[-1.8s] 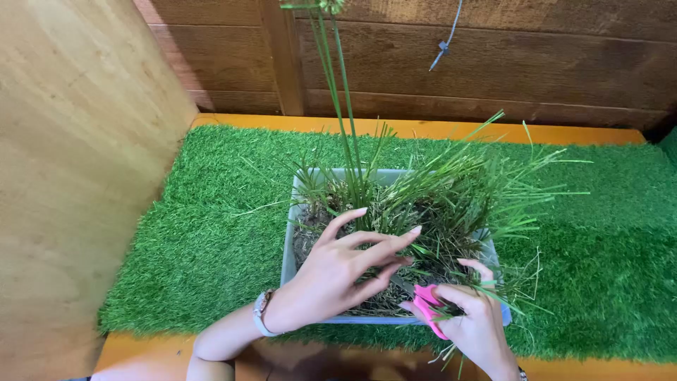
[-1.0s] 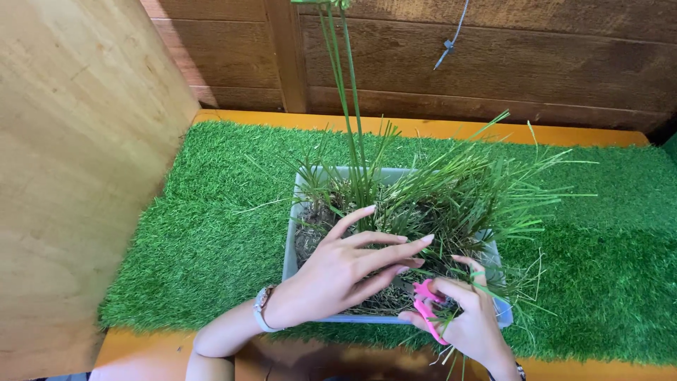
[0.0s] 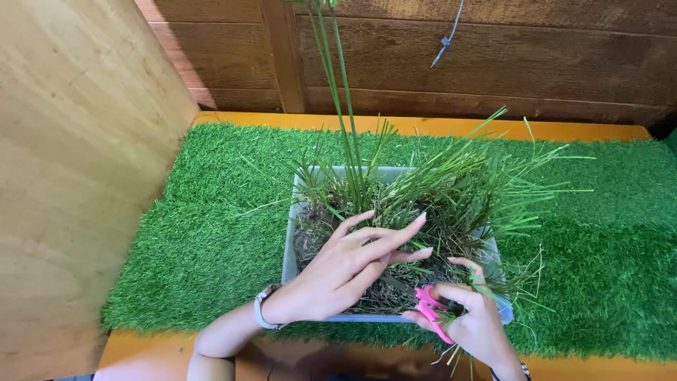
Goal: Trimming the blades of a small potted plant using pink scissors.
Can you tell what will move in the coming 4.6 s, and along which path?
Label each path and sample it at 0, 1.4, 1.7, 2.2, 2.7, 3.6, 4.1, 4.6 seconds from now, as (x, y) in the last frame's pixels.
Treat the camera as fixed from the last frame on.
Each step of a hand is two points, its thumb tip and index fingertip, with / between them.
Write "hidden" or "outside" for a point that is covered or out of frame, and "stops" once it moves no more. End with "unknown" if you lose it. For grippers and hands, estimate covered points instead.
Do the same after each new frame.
pink-handled scissors: (422, 298) (430, 290) (433, 287) (497, 278) (535, 250) (640, 175) (480, 220) (415, 258)
left hand: (383, 265)/(419, 218) (389, 269)/(394, 262) (379, 255)/(374, 250) (304, 231)/(304, 196) (321, 259)/(310, 214) (283, 243)/(267, 205) (295, 248)/(282, 209) (327, 261)/(320, 219)
right hand: (410, 321)/(424, 306) (409, 314)/(427, 299) (410, 310)/(431, 299) (482, 287)/(525, 230) (577, 252)/(568, 241) (637, 171)/(633, 154) (524, 204)/(526, 213) (471, 251)/(443, 255)

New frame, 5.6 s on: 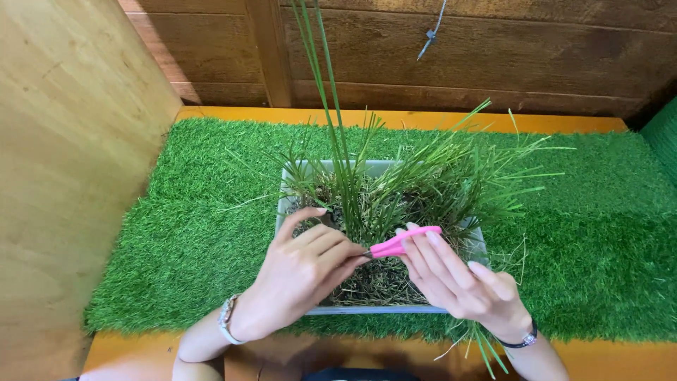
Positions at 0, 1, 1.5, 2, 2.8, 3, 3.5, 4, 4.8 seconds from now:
pink-handled scissors: (379, 251) (649, 235) outside outside (610, 298) (585, 313) (528, 277) (494, 266) (550, 274)
left hand: (358, 260)/(360, 251) (267, 281)/(254, 234) (248, 277)/(237, 232) (275, 278)/(265, 232) (410, 244)/(452, 235) (419, 246)/(441, 239) (425, 244)/(438, 235) (430, 245)/(436, 240) (429, 240)/(431, 231)
right hand: (419, 251)/(402, 233) (628, 234)/(658, 209) unknown

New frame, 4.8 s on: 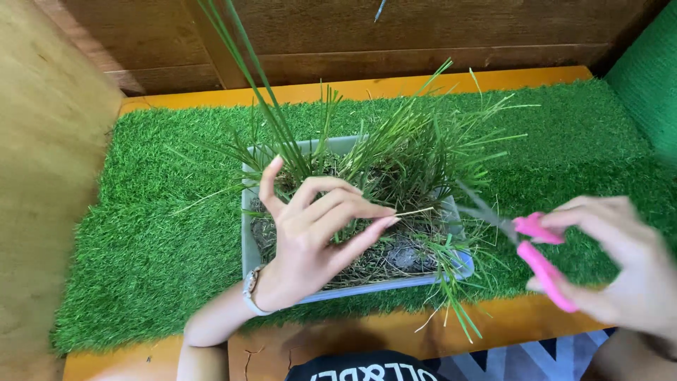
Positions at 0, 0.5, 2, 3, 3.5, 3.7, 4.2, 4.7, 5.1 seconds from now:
pink-handled scissors: (518, 235) (445, 260) (454, 254) (447, 260) (450, 261) (438, 266) (435, 266) (433, 275) (431, 278)
thin dry grass stem: (410, 213) (405, 236) (415, 231) (410, 235) (407, 235) (407, 237) (404, 243) (399, 255) (404, 263)
left hand: (390, 219)/(391, 210) (387, 242)/(386, 234) (392, 237)/(390, 226) (392, 242)/(393, 233) (388, 240)/(393, 229) (391, 243)/(394, 231) (392, 250)/(396, 240) (387, 257)/(359, 235) (387, 264)/(358, 250)
right hand: (532, 288)/(534, 232) (444, 311)/(455, 264) (446, 300)/(466, 259) (438, 299)/(450, 270) (442, 305)/(452, 272) (434, 313)/(444, 270) (427, 313)/(440, 273) (433, 324)/(439, 276) (429, 328)/(434, 279)

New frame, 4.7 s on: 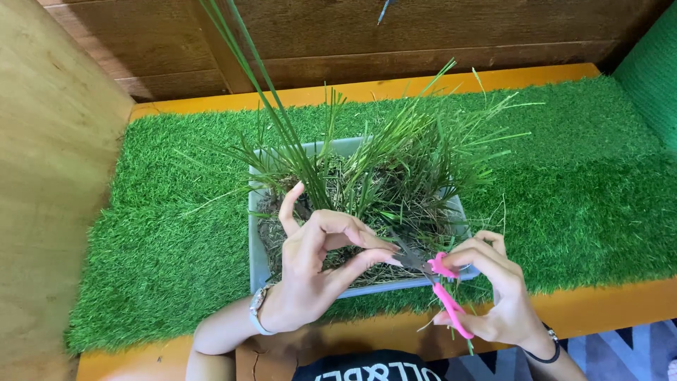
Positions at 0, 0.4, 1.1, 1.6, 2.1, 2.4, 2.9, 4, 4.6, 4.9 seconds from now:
pink-handled scissors: (435, 275) (433, 278) (437, 289) (439, 291) (446, 291) (554, 292) (603, 285) (525, 282) (531, 275) (530, 268)
thin dry grass stem: (398, 255) (402, 263) (409, 267) (410, 270) (412, 273) hidden hidden hidden hidden hidden
left hand: (386, 257)/(358, 236) (386, 264)/(357, 250) (392, 270)/(372, 254) (396, 273)/(381, 258) (397, 275)/(383, 265) (397, 254)/(383, 240) (377, 253)/(398, 235) (505, 220)/(498, 227) (525, 203)/(533, 198) (519, 192)/(496, 184)
right hand: (435, 324)/(440, 277) (431, 328)/(435, 279) (436, 336)/(439, 290) (444, 338)/(443, 292) (452, 340)/(445, 294) (528, 336)/(543, 277) (569, 308)/(598, 282) (537, 311)/(542, 291) (535, 306)/(550, 283) (530, 296)/(546, 273)

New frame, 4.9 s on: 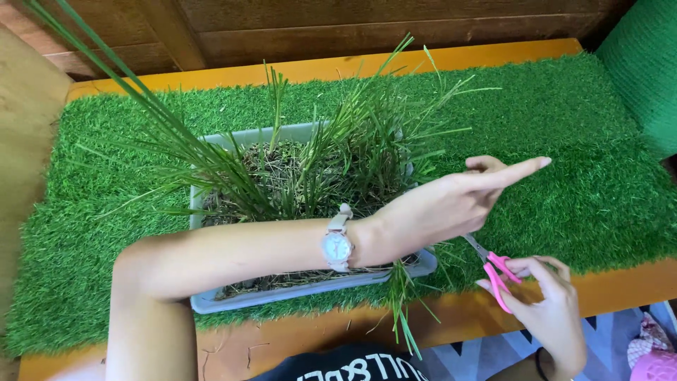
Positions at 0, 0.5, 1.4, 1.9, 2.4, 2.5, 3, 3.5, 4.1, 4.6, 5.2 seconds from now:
pink-handled scissors: (490, 261) (446, 237) (442, 234) (443, 238) (450, 238) (453, 238) (549, 251) (432, 243) (393, 236) (378, 242) (366, 248)
small bunch of dry grass blades: hidden hidden hidden hidden hidden hidden (460, 260) (335, 239) (285, 226) (280, 235) (284, 239)
left hand: (470, 187)/(448, 176) (462, 166)/(453, 150) (439, 175)/(432, 183) (444, 196)/(435, 206) (448, 192)/(436, 209) (460, 188)/(443, 204) (414, 229)/(415, 226) (292, 241)/(301, 237) (256, 235)/(262, 227) (262, 242)/(267, 234) (275, 246)/(270, 241)
right hand: (488, 291)/(505, 268) (451, 262)/(465, 243) (453, 256)/(460, 242) (447, 259)/(456, 249) (448, 251)/(463, 251) (451, 251)/(467, 252) (515, 270)/(545, 245) (403, 281)/(443, 257) (374, 274)/(402, 254) (354, 282)/(384, 264) (345, 290)/(377, 264)

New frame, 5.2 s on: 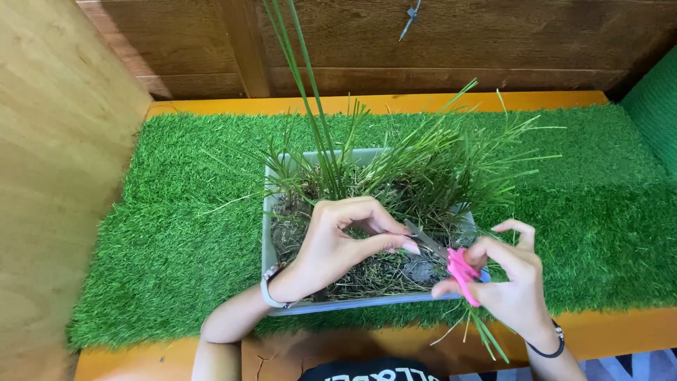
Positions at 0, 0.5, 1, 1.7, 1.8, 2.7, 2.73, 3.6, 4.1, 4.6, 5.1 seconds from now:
pink-handled scissors: (452, 259) (447, 265) (445, 259) (440, 260) (440, 260) (443, 262) (442, 261) (471, 244) (482, 234) (501, 264) (522, 267)
small bunch of dry grass blades: (413, 238) (425, 237) (413, 232) (427, 233) (427, 231) (419, 224) (418, 224) hidden hidden hidden hidden
left hand: (404, 244)/(400, 240) (407, 242)/(407, 234) (405, 239)/(397, 233) (410, 244)/(413, 234) (410, 247)/(410, 229) (401, 227)/(373, 214) (401, 227)/(374, 215) (378, 223)/(380, 188) (349, 221)/(345, 212) (278, 278)/(229, 295) (345, 286)/(359, 280)
right hand: (430, 297)/(464, 273) (424, 323)/(445, 254) (422, 295)/(449, 276) (418, 299)/(445, 262) (417, 300)/(446, 262) (421, 303)/(448, 262) (420, 303)/(446, 263) (460, 269)/(487, 230) (490, 275)/(521, 201) (524, 278)/(527, 254) (523, 292)/(545, 250)

